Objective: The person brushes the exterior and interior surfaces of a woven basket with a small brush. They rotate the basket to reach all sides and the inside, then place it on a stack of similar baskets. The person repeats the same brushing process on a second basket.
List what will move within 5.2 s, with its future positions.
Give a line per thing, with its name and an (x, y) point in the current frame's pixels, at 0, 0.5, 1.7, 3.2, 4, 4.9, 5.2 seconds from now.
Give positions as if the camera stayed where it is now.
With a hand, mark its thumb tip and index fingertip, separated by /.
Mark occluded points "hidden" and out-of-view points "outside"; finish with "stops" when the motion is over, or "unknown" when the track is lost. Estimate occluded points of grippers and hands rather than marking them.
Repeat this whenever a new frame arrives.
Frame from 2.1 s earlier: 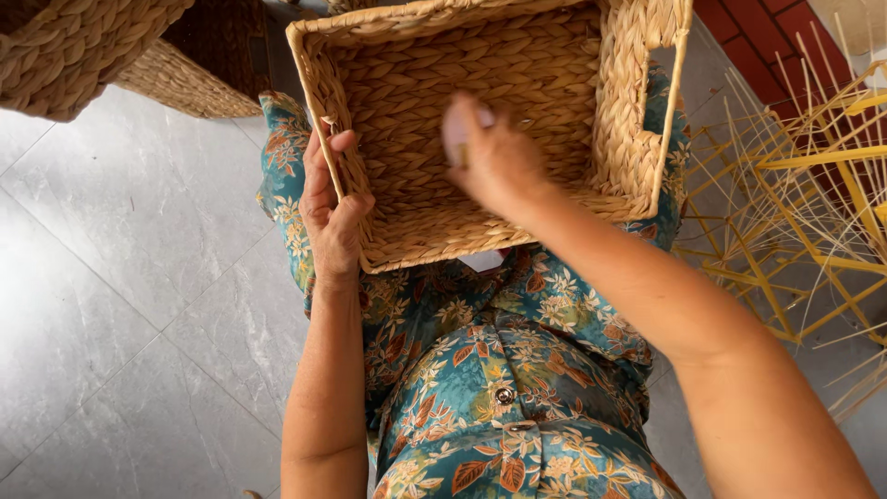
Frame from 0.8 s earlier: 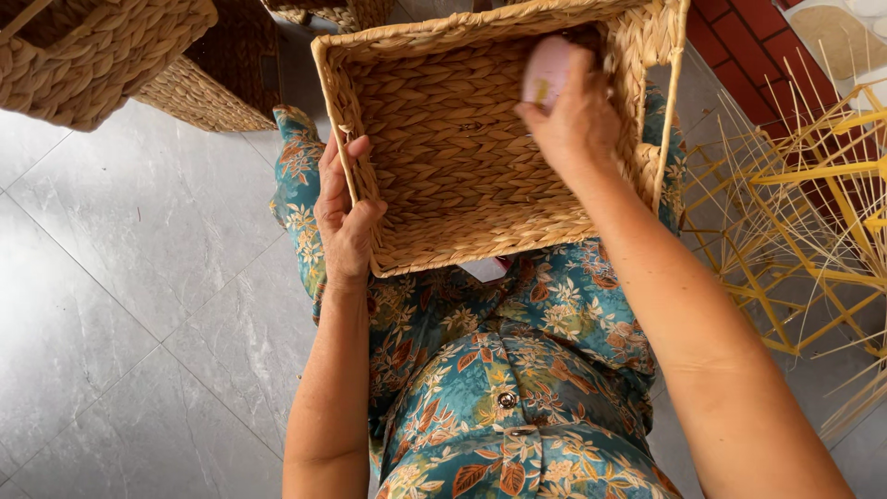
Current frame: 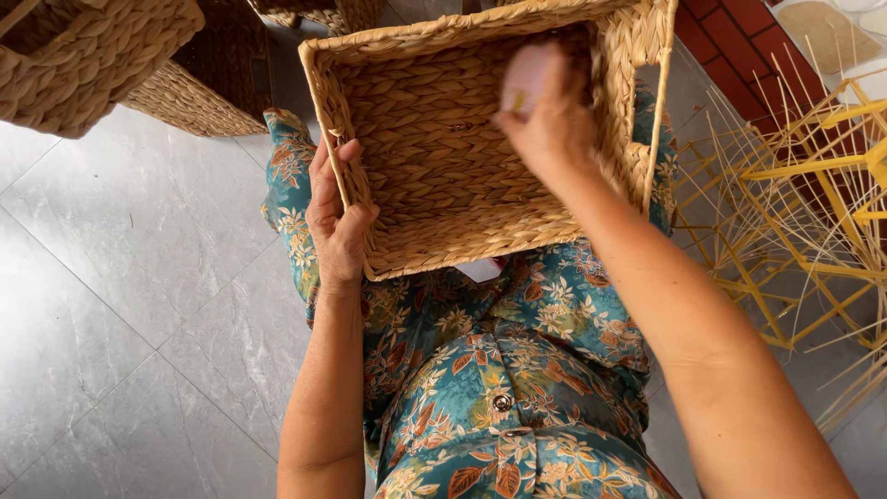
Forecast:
rectangular woven basket: (485, 136) (483, 137) (487, 135) (481, 133) (474, 131) (476, 126) (486, 113)
pink oval brush: (528, 83) (460, 129) (414, 158) (427, 130) (478, 155) (535, 178) (555, 186)
left hand: (370, 213)/(356, 145) (364, 215)/(349, 147) (364, 212)/(352, 143) (365, 211)/(350, 140) (359, 204)/(348, 135) (357, 223)/(351, 152) (336, 190)/(347, 105)
right hand: (493, 112)/(551, 34) (442, 169)/(467, 95) (401, 185)/(422, 136) (420, 164)/(438, 96) (471, 197)/(484, 116) (585, 96)/(581, 54) (559, 221)/(559, 168)

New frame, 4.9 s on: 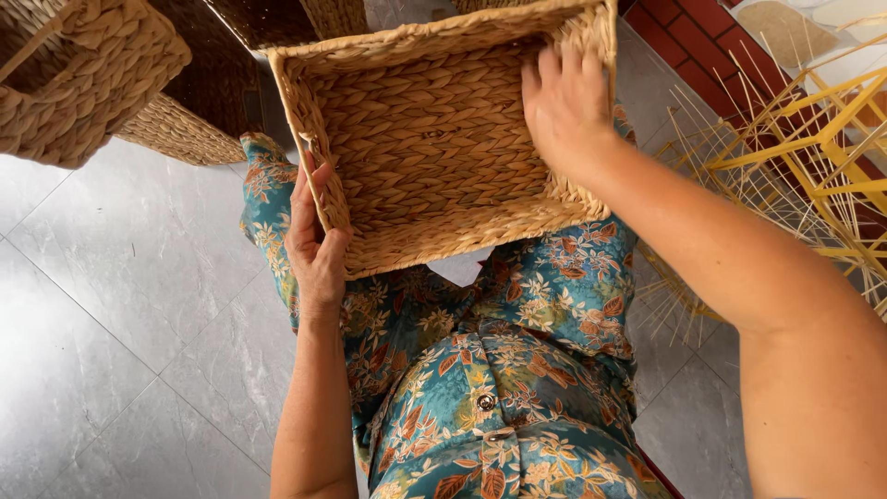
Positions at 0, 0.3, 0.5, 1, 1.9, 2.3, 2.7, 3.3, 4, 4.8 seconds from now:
rectangular woven basket: (443, 136) (451, 123) (431, 119) (423, 138) (411, 170) (406, 172) (400, 153) (412, 170) (414, 172) (402, 147)
pink oval brush: (509, 183) (528, 190) (492, 202) (454, 228) (447, 221) (490, 188) (426, 229) (436, 223) (498, 204) (402, 239)
left hand: (337, 233)/(327, 167) (311, 201)/(314, 121) (269, 144)/(297, 52) unknown
right hand: (550, 104)/(542, 65) (535, 222)/(532, 172) (499, 233)/(497, 180) (449, 250)/(456, 202) (441, 241)/(455, 206) (470, 217)/(488, 169) (424, 250)/(434, 201) (436, 240)/(446, 196) (479, 230)/(486, 191) (405, 259)/(410, 218)

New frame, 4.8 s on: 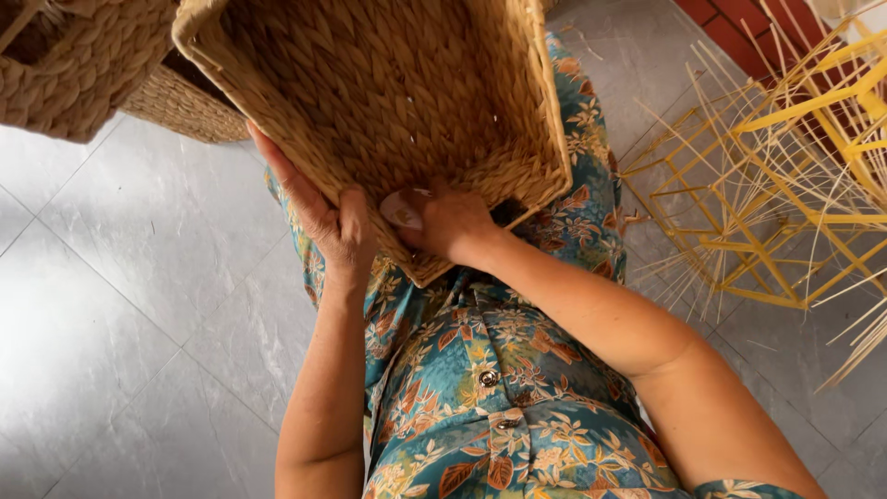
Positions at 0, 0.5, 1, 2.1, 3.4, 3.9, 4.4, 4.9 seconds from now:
rectangular woven basket: (395, 111) (394, 102) (402, 104) (437, 125) (441, 135) (444, 136) (447, 137) (437, 136)
pink oval brush: (405, 212) (424, 207) (486, 157) (476, 162) (425, 203) (382, 234) (509, 160) (514, 155)
left hand: (347, 202)/(259, 134) (347, 193)/(261, 125) (386, 208)/(319, 166) (357, 113)/(408, 26) (324, 248)/(258, 202) stops
right hand: (408, 232)/(413, 191) (428, 235)/(435, 185) (477, 181)/(490, 133) (467, 186)/(482, 141) (421, 231)/(421, 185) (396, 251)/(383, 212) (491, 191)/(513, 163) (506, 194)/(507, 162)

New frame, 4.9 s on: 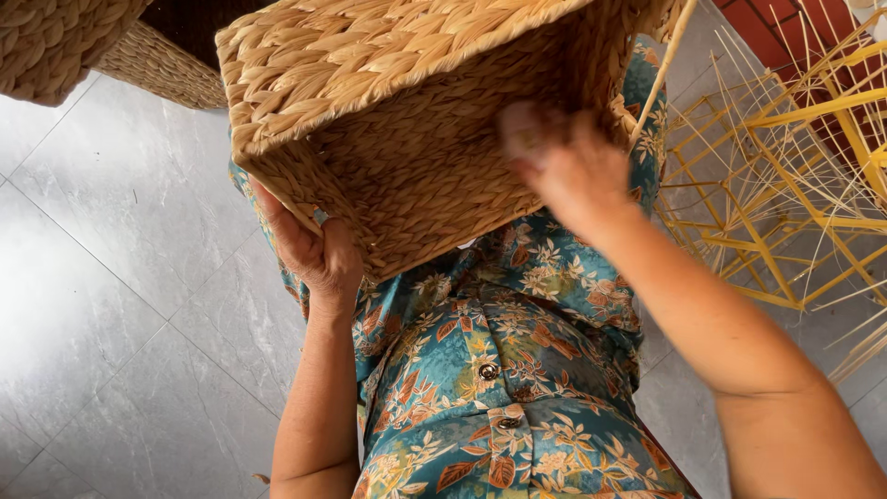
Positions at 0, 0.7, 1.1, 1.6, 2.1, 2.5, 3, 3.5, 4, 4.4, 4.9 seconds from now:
rectangular woven basket: (446, 111) (446, 109) (451, 104) (456, 109) (454, 105) (452, 103) (449, 104) (437, 109) (425, 91) (428, 66) (425, 76)
pink oval brush: (524, 136) (513, 139) (401, 208) (530, 143) (513, 135) (406, 206) (519, 146) (517, 140) (569, 123) (661, 119) (658, 118)
left hand: (326, 227)/(255, 171) (327, 227)/(256, 171) (324, 224)/(256, 159) (331, 218)/(268, 157) (329, 217)/(264, 152) (322, 213)/(254, 143) (322, 214)/(256, 148) (316, 220)/(245, 149) (404, 253)/(407, 220) (391, 215)/(391, 190) (339, 129)/(335, 121)
right hand: (513, 177)/(516, 143) (509, 172)/(504, 138) (414, 232)/(398, 199) (512, 175)/(530, 126) (507, 169)/(503, 129) (408, 230)/(401, 193) (503, 178)/(516, 133) (506, 172)/(499, 145) (602, 144)/(602, 92) (703, 142)/(679, 97) (704, 147)/(671, 108)

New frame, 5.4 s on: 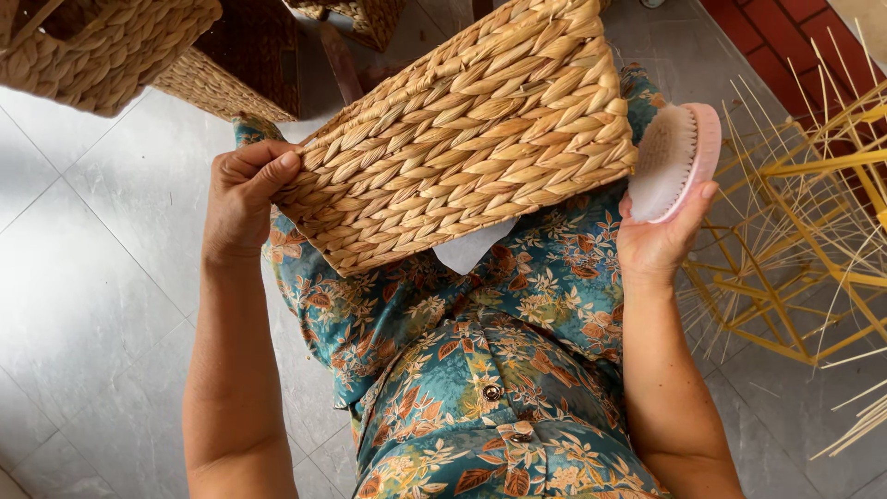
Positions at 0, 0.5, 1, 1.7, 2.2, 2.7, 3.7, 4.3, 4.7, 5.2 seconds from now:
rectangular woven basket: (457, 136) (446, 139) (436, 139) (435, 129) (433, 141) (452, 153) (429, 152) stops
pink oval brush: (675, 162) (664, 137) (614, 68) (606, 113) (635, 97) (654, 142) (531, 34) (527, 51) (522, 54) (516, 53)
left hand: (293, 157)/(302, 157) (275, 162)/(288, 160) (256, 109)/(271, 117) (268, 100)/(279, 86) (287, 94)/(287, 79) (254, 66)/(294, 67) (255, 101)/(276, 76) (415, 197)/(416, 177) (419, 194)/(413, 179) (422, 192)/(411, 183)
right hand: (719, 192)/(688, 154) (687, 162)/(672, 117) (628, 86)/(589, 71) (606, 88)/(584, 93) (656, 97)/(637, 77) (674, 143)/(646, 139) (548, 67)/outside (521, 55)/(569, 5) (514, 61)/(566, 3) (509, 69)/(551, 11)

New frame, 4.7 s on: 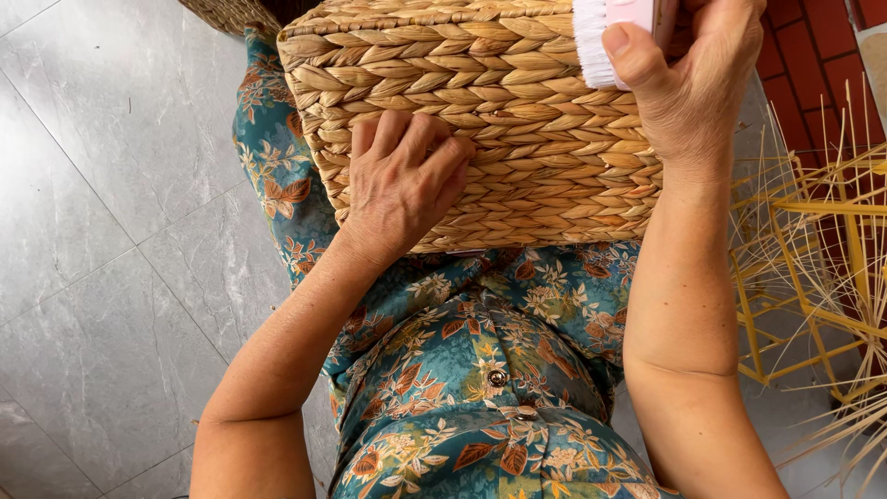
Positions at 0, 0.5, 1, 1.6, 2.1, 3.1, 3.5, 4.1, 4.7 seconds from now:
rectangular woven basket: (485, 128) (487, 126) (481, 120) (475, 121) (479, 125) (500, 144) (508, 113) (606, 147) outside
pink oval brush: (619, 33) (617, 31) outside outside outside (747, 29) (730, 30) (738, 36) hidden
left hand: (466, 164)/(466, 147) (470, 162)/(464, 151) (305, 45)/outside (294, 31)/(301, 2) (259, 18)/outside (311, 37)/(346, 40) (345, 29)/(372, 41) (568, 138)/(570, 131) outside
right hand: (618, 40)/outside (614, 49)/outside (609, 28)/outside (609, 18)/outside (621, 25)/outside (806, 19)/outside (776, 24)/(720, 15) (767, 32)/(730, 24) (813, 45)/(778, 13)

